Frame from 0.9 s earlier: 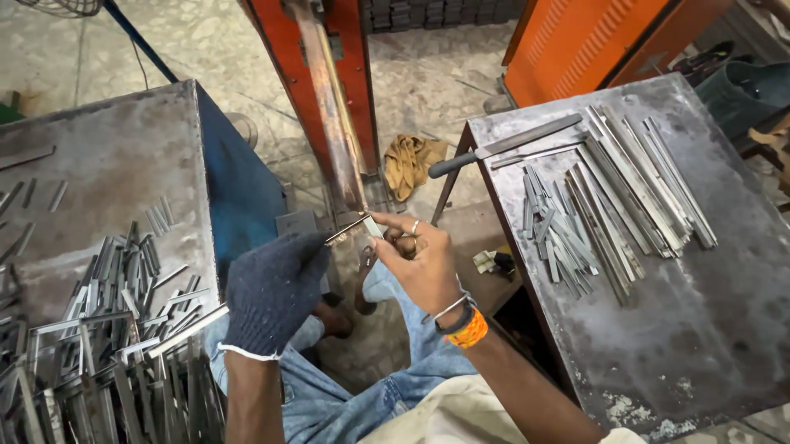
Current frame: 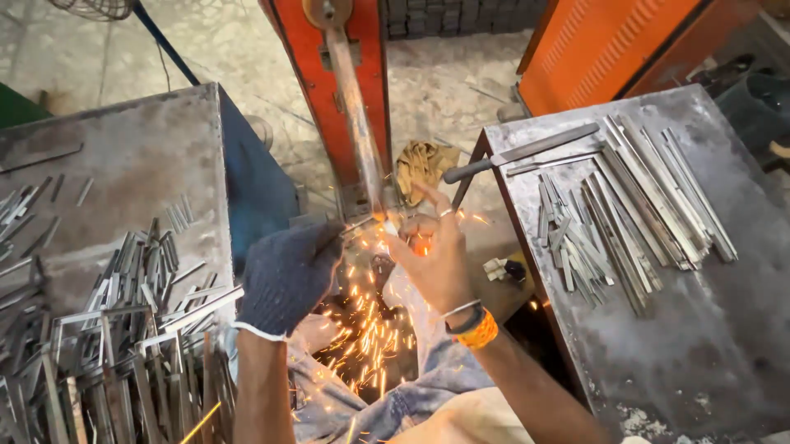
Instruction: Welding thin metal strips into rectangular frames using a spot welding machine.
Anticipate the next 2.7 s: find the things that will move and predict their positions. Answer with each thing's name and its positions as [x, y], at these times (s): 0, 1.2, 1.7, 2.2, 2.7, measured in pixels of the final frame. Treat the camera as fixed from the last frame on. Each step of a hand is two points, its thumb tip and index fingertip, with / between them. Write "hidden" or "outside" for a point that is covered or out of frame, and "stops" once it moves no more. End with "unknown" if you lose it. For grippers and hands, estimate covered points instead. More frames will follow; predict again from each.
long thin metal strip: [262, 281] [588, 244] [491, 261] [483, 217] [481, 211]
short metal strip: [393, 231] hidden hidden [600, 246] [596, 232]
left hand: [337, 245]/[339, 229] [461, 277]/[455, 268] [432, 254]/[435, 254] [365, 242]/[356, 222] [373, 234]/[362, 217]
right hand: [387, 231]/[414, 178] [559, 223]/[566, 226] [461, 267]/[468, 248] [430, 226]/[436, 213] [429, 218]/[434, 210]

